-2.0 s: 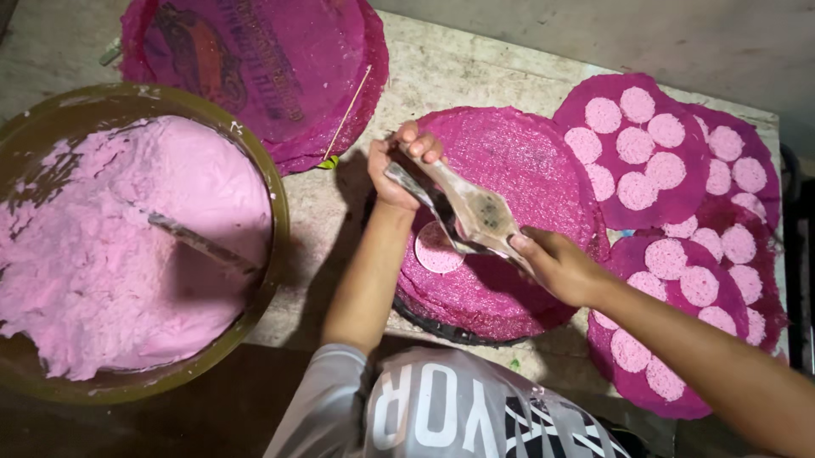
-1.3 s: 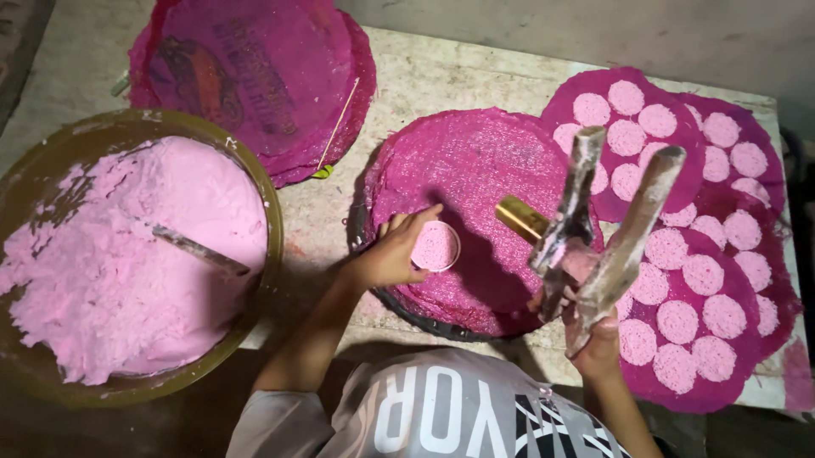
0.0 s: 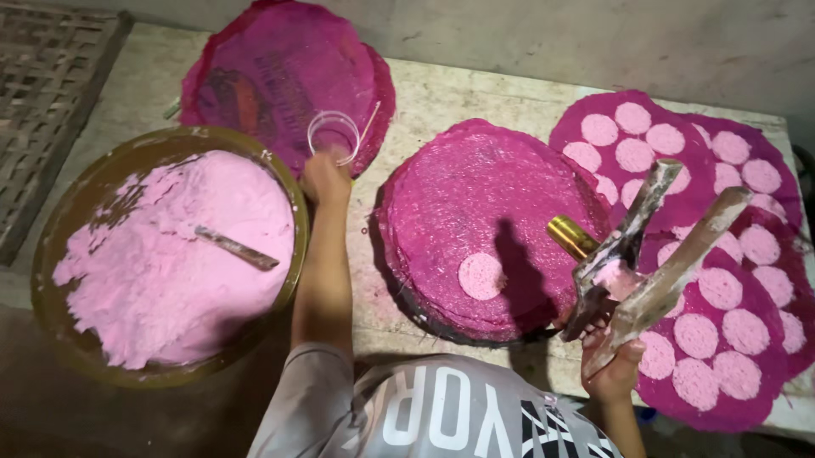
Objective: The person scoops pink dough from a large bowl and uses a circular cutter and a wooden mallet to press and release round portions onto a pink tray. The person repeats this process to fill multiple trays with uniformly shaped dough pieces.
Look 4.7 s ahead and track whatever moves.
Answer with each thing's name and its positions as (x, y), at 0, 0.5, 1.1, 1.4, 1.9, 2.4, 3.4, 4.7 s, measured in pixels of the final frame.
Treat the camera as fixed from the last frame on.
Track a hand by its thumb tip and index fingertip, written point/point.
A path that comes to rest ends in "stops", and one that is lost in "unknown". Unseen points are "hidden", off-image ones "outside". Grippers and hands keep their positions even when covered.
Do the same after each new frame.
wooden dough press with brass nozzle: (621, 280) (640, 275) (589, 263) (465, 259) (431, 223) (439, 212) (440, 209) (562, 409)
white ring mold: (334, 136) (429, 222) (438, 245) (441, 173) stops
left hand: (338, 152)/(332, 161) (419, 244)/(427, 241) (436, 255)/(438, 226) (362, 174)/(424, 156) (332, 168)/(356, 179) (346, 152)/(367, 169) (353, 142)/(378, 157) (548, 406)/(564, 391)
right hand: (644, 351)/(589, 301) (665, 341)/(599, 308) (616, 317)/(574, 286) (519, 263)/(500, 300) (466, 223)/(486, 263) (470, 221)/(487, 238) (477, 220)/(481, 236) outside/(670, 397)

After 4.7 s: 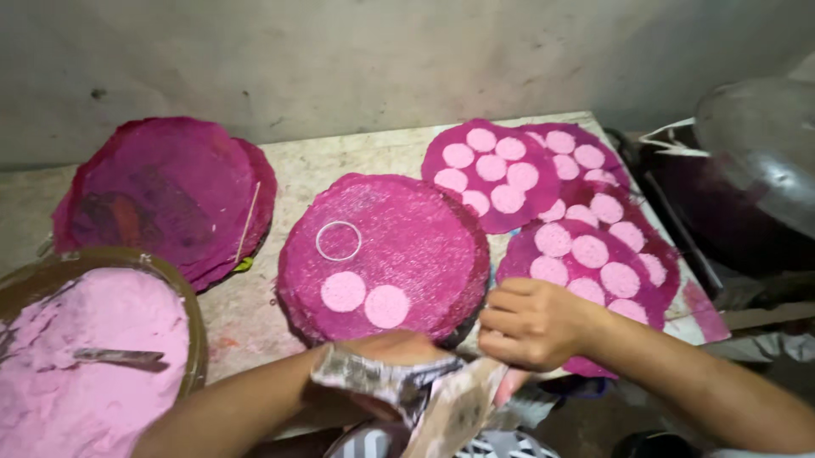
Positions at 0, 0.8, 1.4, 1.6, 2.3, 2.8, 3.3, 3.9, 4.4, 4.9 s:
wooden dough press with brass nozzle: (430, 397) (292, 386) outside outside outside outside outside outside outside outside
long metal knife: (117, 358) (117, 358) (64, 367) (40, 371) outside outside outside (26, 364) outside outside
left hand: (431, 401)/(446, 382) (245, 441)/(282, 427) outside outside outside outside outside outside outside outside
right hand: (492, 414)/(494, 349) (316, 294)/(313, 287) (66, 356)/(41, 338) (65, 330)/(63, 321) outside outside outside (23, 379)/(4, 364) outside outside

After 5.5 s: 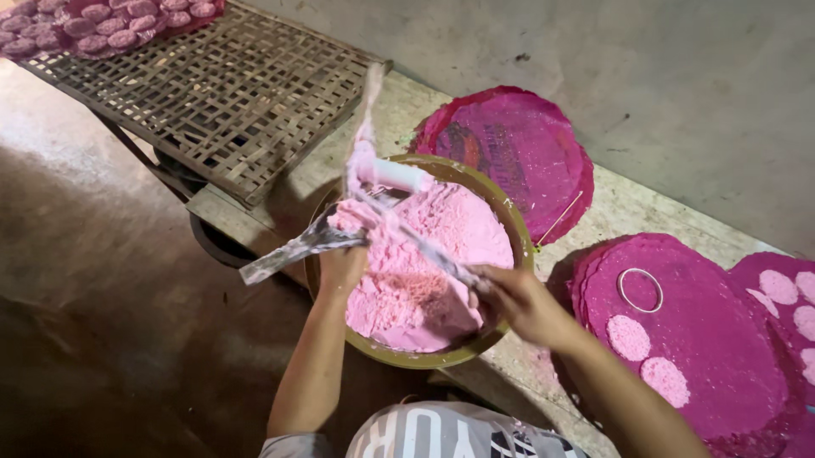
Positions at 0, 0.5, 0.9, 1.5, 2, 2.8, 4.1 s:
wooden dough press with brass nozzle: (346, 210) (356, 202) (358, 202) (406, 223) (400, 240) (369, 211) outside
long metal knife: (439, 258) (455, 237) (447, 259) (465, 236) (464, 252) (450, 267) (481, 289)
left hand: (366, 235)/(368, 235) (379, 226)/(367, 207) (381, 222)/(342, 166) (418, 234)/(408, 185) (401, 245)/(406, 202) (392, 218)/(357, 173) outside
right hand: (479, 297)/(458, 279) (487, 275)/(478, 261) (487, 289)/(474, 262) (502, 258)/(495, 255) (504, 280)/(496, 264) (477, 296)/(462, 271) outside

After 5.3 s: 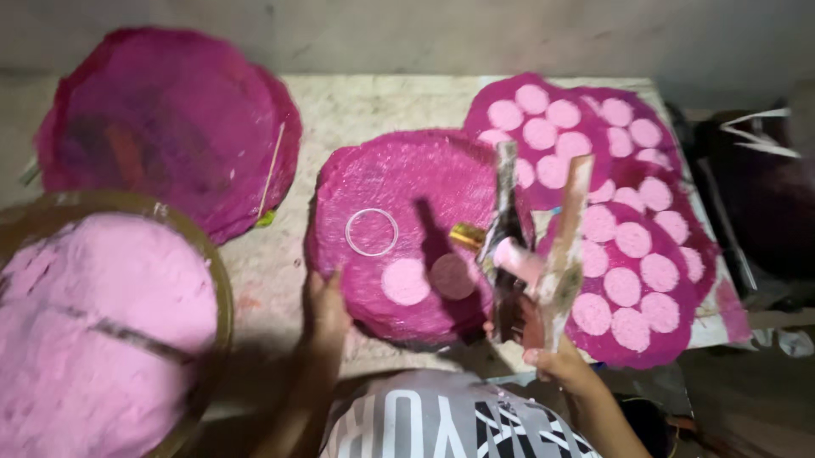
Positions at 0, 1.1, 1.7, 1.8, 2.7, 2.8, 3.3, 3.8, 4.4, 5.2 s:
wooden dough press with brass nozzle: (525, 265) (393, 316) (404, 253) (395, 253) (373, 246) (368, 250) (380, 245) (391, 254) (485, 253) (380, 254)
white ring mold: (372, 232) (372, 232) (372, 232) (372, 232) (372, 232) (372, 232) (372, 232) (372, 232) (367, 278) (337, 240)
left hand: (340, 265)/(330, 247) (264, 259)/(322, 212) (289, 215)/(299, 192) (276, 210)/(294, 196) (267, 187)/(284, 187) (263, 193)/(282, 194) (280, 186)/(297, 187) (317, 220)/(320, 192) (375, 305)/(356, 244) (253, 191)/(307, 165)
right hand: (527, 356)/(516, 290) (482, 315)/(452, 340) (469, 248)/(470, 278) (453, 251)/(460, 282) (410, 257)/(414, 272) (410, 262)/(410, 278) (424, 252)/(434, 283) (444, 282)/(417, 268) (524, 298)/(475, 266) (437, 248)/(433, 287)

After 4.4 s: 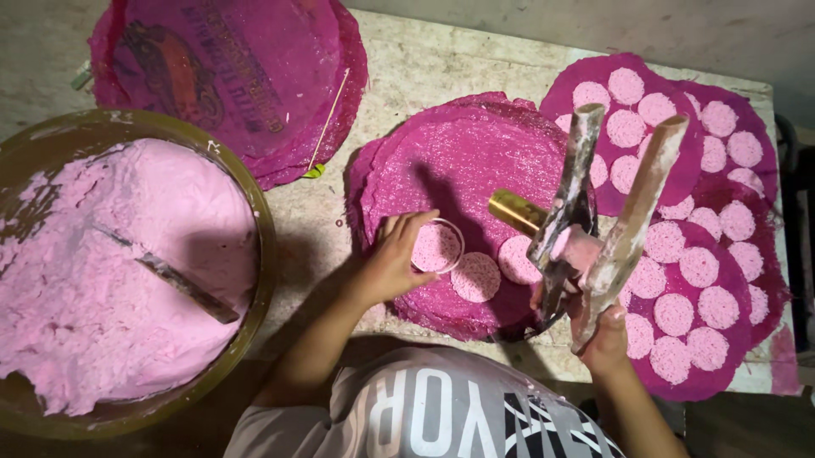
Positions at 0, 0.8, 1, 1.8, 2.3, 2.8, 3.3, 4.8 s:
wooden dough press with brass nozzle: (581, 252) (462, 227) (452, 183) (427, 173) (443, 170) (429, 172) (556, 183) outside
white ring mold: (437, 247) (418, 202) (418, 202) (418, 202) (418, 202) (418, 202) (430, 196) (459, 139)
left hand: (437, 275)/(432, 209) (351, 133)/(413, 116) (329, 104)/(364, 118) (318, 93)/(345, 116) (347, 95)/(368, 115) (325, 93)/(358, 102) (447, 222)/(405, 161) (432, 442)/(460, 412)
right hand: (625, 312)/(559, 261) (518, 232)/(499, 269) (502, 189)/(503, 234) (464, 184)/(475, 207) (483, 177)/(494, 205) (469, 184)/(472, 205) (596, 253)/(546, 232) outside

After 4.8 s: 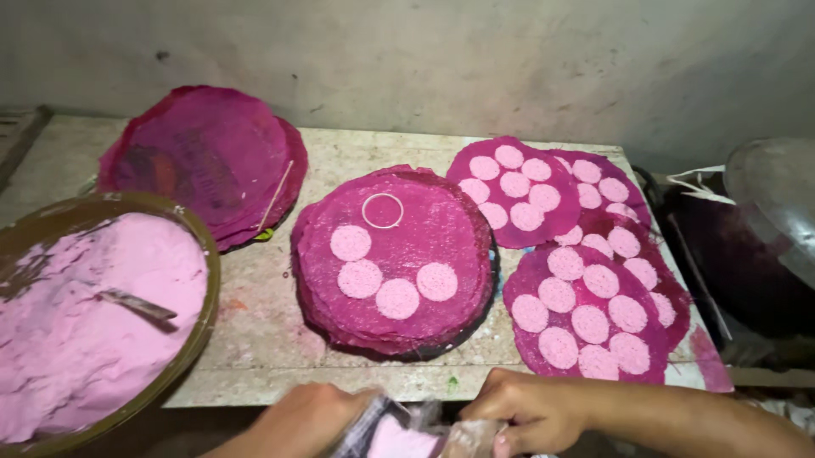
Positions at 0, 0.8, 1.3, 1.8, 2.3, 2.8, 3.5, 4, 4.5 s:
wooden dough press with brass nozzle: (414, 439) (132, 365) (18, 357) outside outside outside outside outside outside
long metal knife: (134, 304) (134, 304) (134, 304) (86, 249) (59, 270) (25, 296) outside outside (24, 259)
left hand: (347, 422)/(376, 397) (132, 417)/(124, 376) (40, 400)/(40, 381) outside outside outside outside outside outside
right hand: (501, 447)/(507, 434) (105, 392)/(45, 422) (51, 306)/outside (120, 245)/(106, 243) (101, 274)/(90, 271) (68, 287)/(55, 284) (50, 297)/(17, 284) (46, 302)/(23, 292) (78, 274)/(67, 251)

